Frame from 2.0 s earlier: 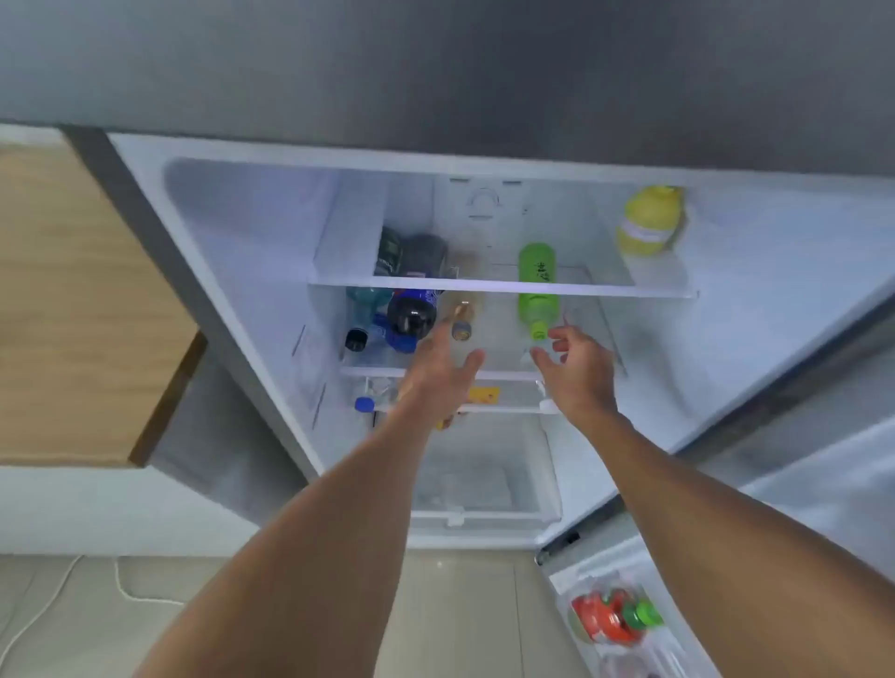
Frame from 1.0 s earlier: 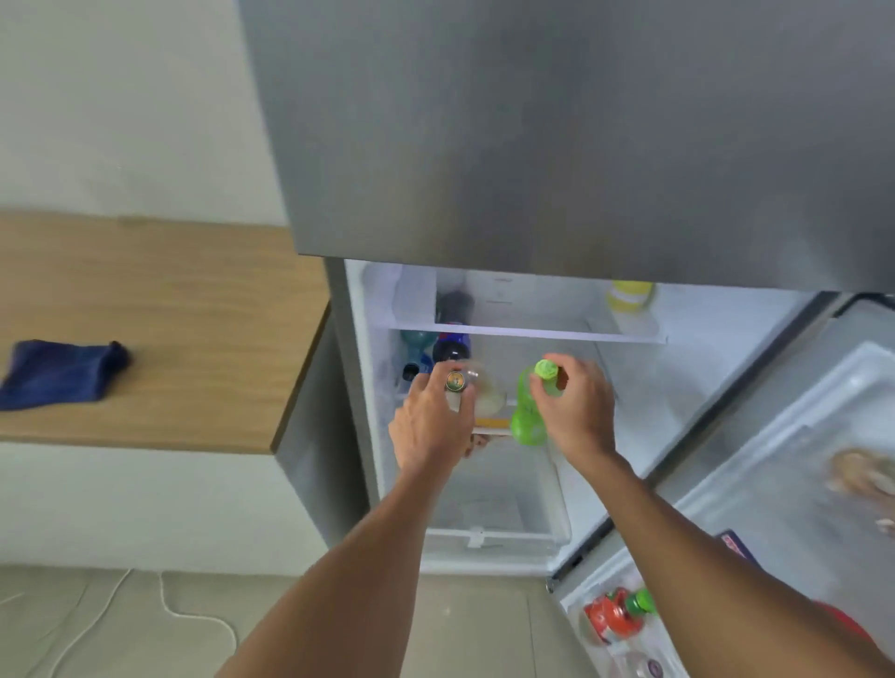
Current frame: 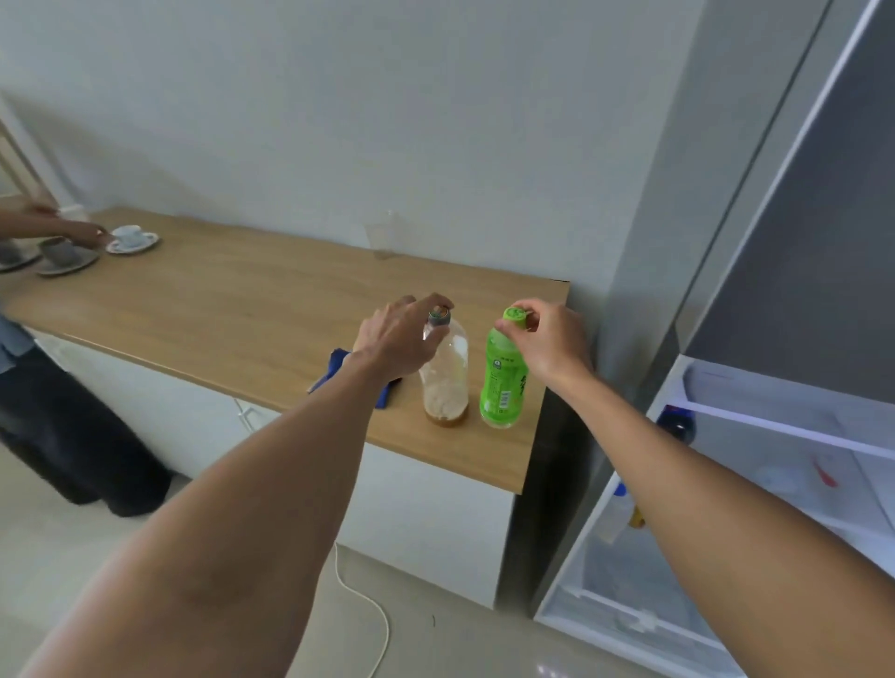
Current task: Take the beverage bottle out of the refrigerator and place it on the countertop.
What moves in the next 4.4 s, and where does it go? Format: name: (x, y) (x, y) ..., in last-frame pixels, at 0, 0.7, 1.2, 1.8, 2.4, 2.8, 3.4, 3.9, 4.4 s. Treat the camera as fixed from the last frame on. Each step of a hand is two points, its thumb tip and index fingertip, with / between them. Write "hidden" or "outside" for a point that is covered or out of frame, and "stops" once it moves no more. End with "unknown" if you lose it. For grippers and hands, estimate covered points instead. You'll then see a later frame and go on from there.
clear bottle with gray cap: (445, 370) (451, 339) stops
green tea bottle: (505, 370) (494, 355) stops
teal drink bottle with black cap: (629, 405) (629, 405) (629, 405) (629, 405) (652, 419) (695, 485) (444, 473) (422, 392) (436, 377)
cola bottle with blue cap: (677, 424) (677, 424) (677, 424) (677, 424) (720, 433) (775, 531) (582, 487) (483, 398) (483, 377)
left hand: (445, 324)/(447, 304) (454, 361)/(437, 316) (683, 523)/(674, 494) (669, 453)/(649, 427) (680, 465)/(664, 446) (727, 490)/(705, 464) (482, 416)/(462, 382) (437, 326)/(418, 305) (443, 306)/(431, 289)
right hand: (496, 318)/(511, 310) (514, 385)/(518, 374) (730, 550)/(736, 534) (683, 460)/(686, 439) (726, 485)/(742, 472) (773, 479)/(800, 475) (596, 407)/(621, 403) (466, 321)/(488, 315) (469, 307)/(495, 303)

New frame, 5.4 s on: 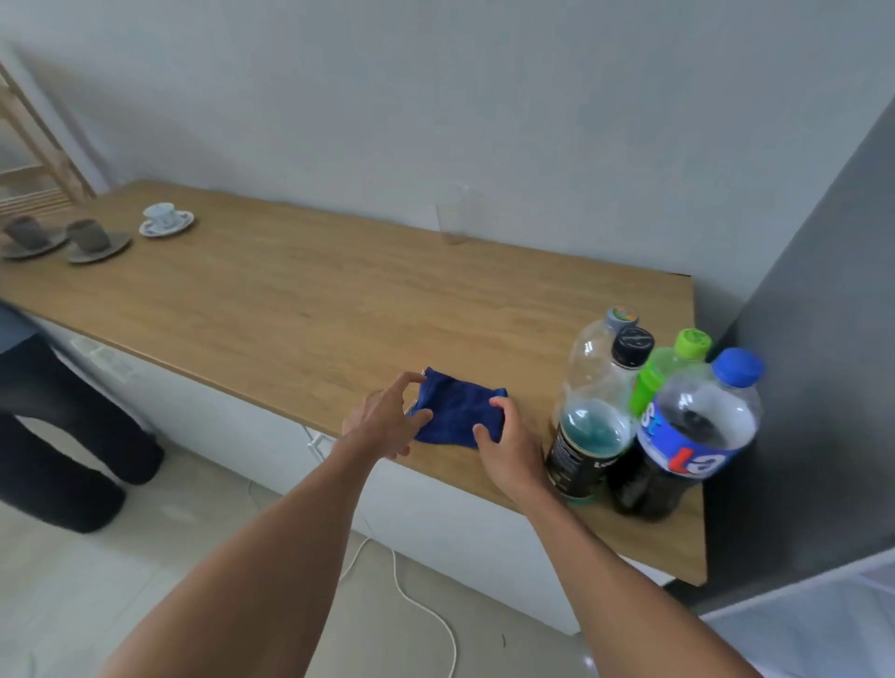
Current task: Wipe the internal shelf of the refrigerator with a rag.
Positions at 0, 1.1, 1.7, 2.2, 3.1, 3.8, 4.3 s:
dark blue rag: (459, 411) (584, 624) outside outside outside outside outside
left hand: (426, 409)/(423, 382) (562, 629)/(578, 609) outside outside outside outside outside
right hand: (477, 426)/(488, 404) (648, 658)/(644, 623) outside outside outside outside outside

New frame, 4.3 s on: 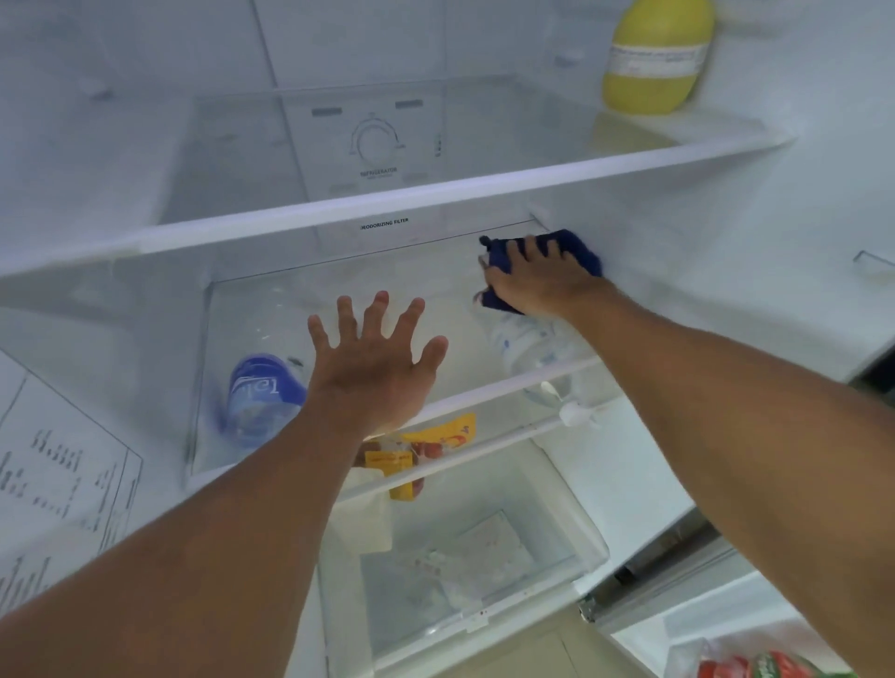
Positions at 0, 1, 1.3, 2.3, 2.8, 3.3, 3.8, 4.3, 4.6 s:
dark blue rag: (540, 266) (523, 246) (571, 291) (516, 244) (459, 262) (510, 242) (513, 236) (516, 260) (503, 318)
left hand: (438, 337)/(418, 293) (439, 335)/(421, 291) (438, 335)/(421, 291) (435, 331)/(421, 290) (430, 331)/(400, 291) (431, 331)/(396, 289) (433, 332)/(384, 290) (402, 322)/(372, 291) (378, 330)/(355, 287)
right hand: (488, 273)/(510, 251) (467, 264)/(483, 231) (512, 292)/(553, 271) (470, 239)/(509, 221) (417, 270)/(433, 248) (464, 242)/(490, 214) (489, 232)/(505, 209) (473, 262)/(479, 240) (453, 326)/(440, 296)

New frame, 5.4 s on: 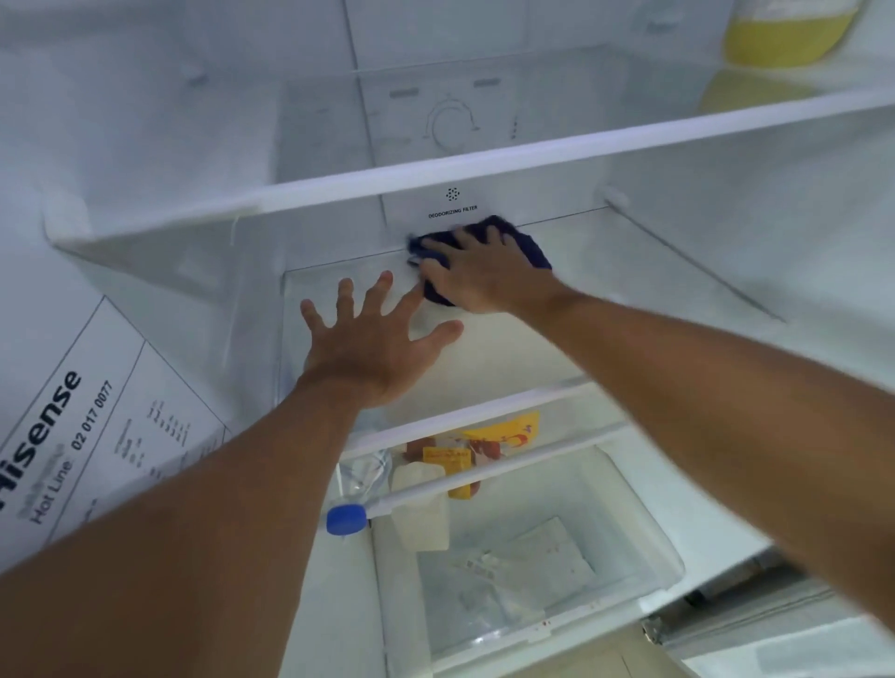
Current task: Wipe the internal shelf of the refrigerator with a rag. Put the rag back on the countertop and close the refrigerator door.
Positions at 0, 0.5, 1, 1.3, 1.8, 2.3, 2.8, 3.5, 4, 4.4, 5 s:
dark blue rag: (478, 259) (638, 321) (700, 299) (526, 248) (502, 320) (531, 376) hidden hidden outside hidden hidden
left hand: (453, 322)/(425, 275) (447, 321)/(423, 276) (427, 316)/(423, 278) (413, 312)/(404, 277) (460, 298)/(428, 323) (492, 373)/(453, 347) unknown
right hand: (428, 276)/(438, 267) (598, 349)/(575, 326) (642, 313)/(636, 284) (464, 258)/(476, 237) (566, 272)/(551, 284) (603, 354)/(575, 295) unknown

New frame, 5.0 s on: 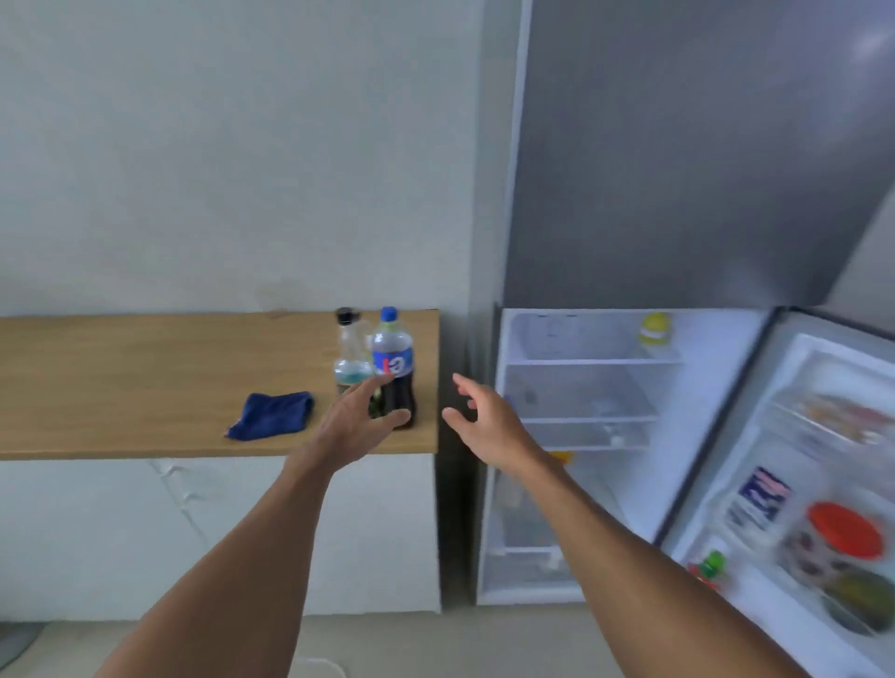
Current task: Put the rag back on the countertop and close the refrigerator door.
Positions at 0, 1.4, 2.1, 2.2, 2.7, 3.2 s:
lower refrigerator door: (797, 489) outside (816, 482) (795, 501) (709, 458) (686, 426)
left hand: (406, 414)/(390, 376) (713, 320)/(684, 269) (635, 299)/(618, 250) (622, 294)/(612, 246) (601, 291)/(593, 245) (590, 361)/(567, 320)
right hand: (445, 411)/(456, 376) outside (870, 408)/(849, 362) (834, 405)/(818, 363) (707, 378)/(699, 340) (652, 372)/(664, 321)

